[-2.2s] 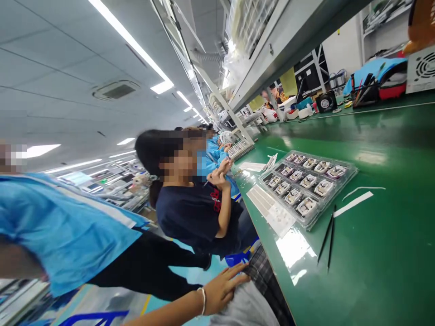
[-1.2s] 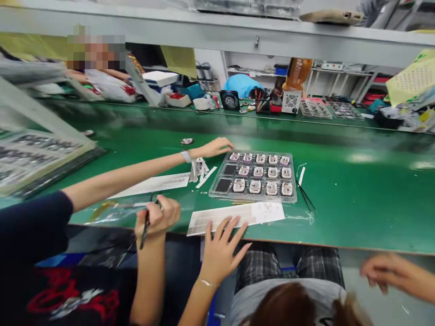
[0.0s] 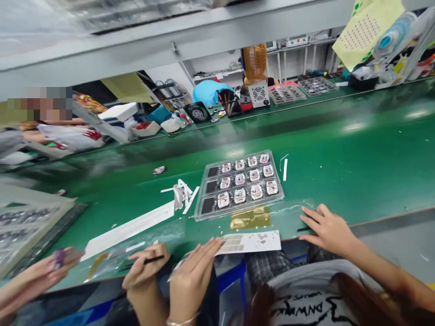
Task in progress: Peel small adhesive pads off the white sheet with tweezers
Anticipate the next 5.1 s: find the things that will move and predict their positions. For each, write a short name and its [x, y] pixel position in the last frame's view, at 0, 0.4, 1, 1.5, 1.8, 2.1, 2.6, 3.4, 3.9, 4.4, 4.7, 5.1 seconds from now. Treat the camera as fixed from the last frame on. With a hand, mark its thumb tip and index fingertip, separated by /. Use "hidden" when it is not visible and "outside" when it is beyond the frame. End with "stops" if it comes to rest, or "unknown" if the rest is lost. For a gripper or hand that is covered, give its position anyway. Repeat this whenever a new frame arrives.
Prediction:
white sheet of adhesive pads: [230, 244] [243, 208] [298, 219] [299, 222] [302, 222] [307, 226] [306, 227] [308, 225] [293, 218] [293, 224] [289, 225] [289, 225]
clear film strip with gold tape pieces: [269, 216] [327, 211] [315, 186] [309, 196] [309, 195] [312, 195] [301, 203] [289, 204] stops
black tweezers: [309, 229] [380, 230] [341, 198] [344, 206] [359, 210] [374, 190] [324, 182] [319, 176] [320, 175] [313, 181] [311, 186] [309, 186]
left hand: [212, 258]/[222, 242] [226, 236]/[215, 220] [279, 218]/[278, 205] [295, 225]/[292, 211] [315, 240]/[307, 220] [322, 234]/[314, 211] [321, 242]/[311, 214] [292, 234]/[304, 215] [312, 225]/[302, 204] [308, 225]/[302, 215] stops
right hand: [301, 236]/[300, 219] [371, 221]/[364, 216] [343, 198]/[332, 199] [344, 202]/[331, 201] [344, 205]/[345, 210] [361, 187]/[351, 195] [313, 186]/[318, 185] [314, 173]/[317, 176] [311, 177]/[315, 178] [304, 183]/[309, 184] [301, 189]/[306, 189] [301, 190]/[304, 190]

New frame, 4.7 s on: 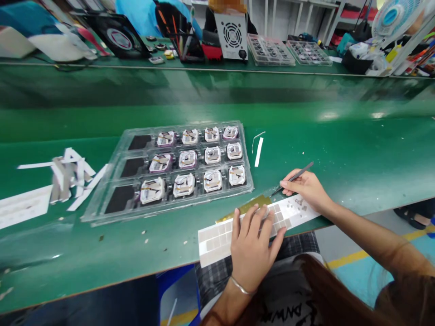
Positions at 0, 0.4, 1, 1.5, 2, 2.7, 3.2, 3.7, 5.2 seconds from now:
black tweezers: [292, 179] [291, 179] [290, 180] [291, 178] [303, 184] [329, 246] [307, 211] [293, 189] [288, 191]
left hand: [282, 228]/[276, 216] [282, 228]/[276, 217] [282, 228]/[275, 216] [282, 229]/[276, 217] [281, 228]/[275, 216] [273, 233]/[266, 220] [271, 238]/[259, 216] [277, 237]/[271, 217] [275, 244]/[270, 221]
right hand: [279, 183]/[285, 182] [279, 185]/[283, 183] [278, 185]/[283, 183] [278, 184]/[283, 183] [290, 191]/[293, 191] [306, 240]/[298, 250] unknown

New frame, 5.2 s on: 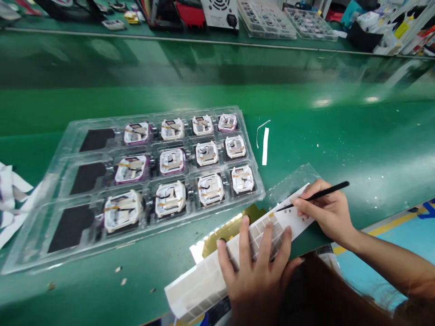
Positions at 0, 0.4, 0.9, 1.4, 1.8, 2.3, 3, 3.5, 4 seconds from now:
black tweezers: [313, 197] [313, 202] [312, 202] [313, 201] [313, 201] [315, 198] [294, 188] [294, 187] [313, 190]
right hand: [293, 204]/[304, 204] [292, 208]/[303, 209] [292, 206]/[301, 209] [292, 206]/[301, 208] [292, 207]/[301, 208] [296, 205]/[306, 204] [278, 200]/[288, 193] [275, 202]/[286, 193] [291, 201]/[302, 196]

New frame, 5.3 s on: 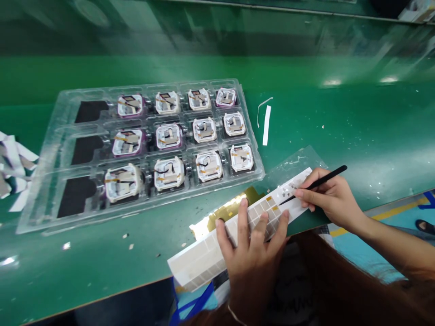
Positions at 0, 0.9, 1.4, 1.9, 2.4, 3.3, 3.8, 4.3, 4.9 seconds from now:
black tweezers: [313, 186] [309, 183] [310, 183] [313, 182] [303, 172] [296, 171] [300, 171] [307, 168] [319, 195]
left hand: [283, 231]/[288, 215] [280, 231]/[287, 215] [279, 230]/[286, 214] [282, 231]/[272, 211] [280, 234]/[277, 212] [279, 237]/[276, 214] [283, 239]/[279, 215] [285, 238]/[278, 213] [281, 238]/[285, 224]
right hand: [293, 196]/[305, 192] [290, 195]/[302, 190] [290, 195]/[301, 190] [293, 193]/[304, 188] [282, 183]/[295, 174] [277, 182]/[288, 173] [278, 183]/[288, 176] [289, 177]/[301, 173] [301, 202]/[311, 198]

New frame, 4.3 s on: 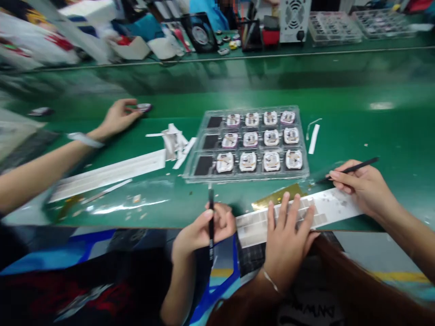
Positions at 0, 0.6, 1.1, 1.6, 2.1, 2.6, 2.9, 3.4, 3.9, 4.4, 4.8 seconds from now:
black tweezers: [347, 171] [355, 197] [357, 201] [358, 202] [357, 203] [357, 202] [362, 196] [337, 175] [334, 175] [363, 188] [360, 199]
left hand: [318, 232]/[314, 208] [314, 233]/[319, 220] [312, 233]/[322, 220] [313, 233]/[322, 221] [311, 233]/[320, 222] [311, 233]/[313, 217] [310, 231]/[314, 219] [312, 230]/[321, 215] [312, 231]/[321, 216] [310, 227]/[327, 218] [310, 230]/[328, 219]
right hand: [330, 175]/[340, 176] [338, 198]/[347, 199] [338, 203]/[349, 205] [337, 207]/[349, 207] [337, 205]/[348, 207] [336, 206]/[347, 206] [345, 198]/[356, 198] [320, 178]/[330, 177] [318, 180]/[328, 178] [344, 191]/[354, 189] [343, 202]/[353, 202]

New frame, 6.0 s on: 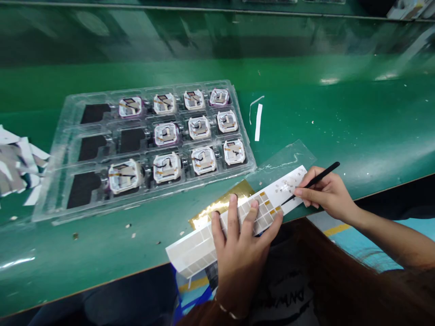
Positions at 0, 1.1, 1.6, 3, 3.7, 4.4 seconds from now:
black tweezers: [309, 185] [309, 183] [309, 184] [311, 184] [310, 183] [318, 178]
right hand: [293, 193]/[304, 189] [293, 192]/[304, 188] [292, 191]/[303, 188] [292, 195]/[305, 188] [291, 196]/[305, 189] [304, 184]/[315, 179]

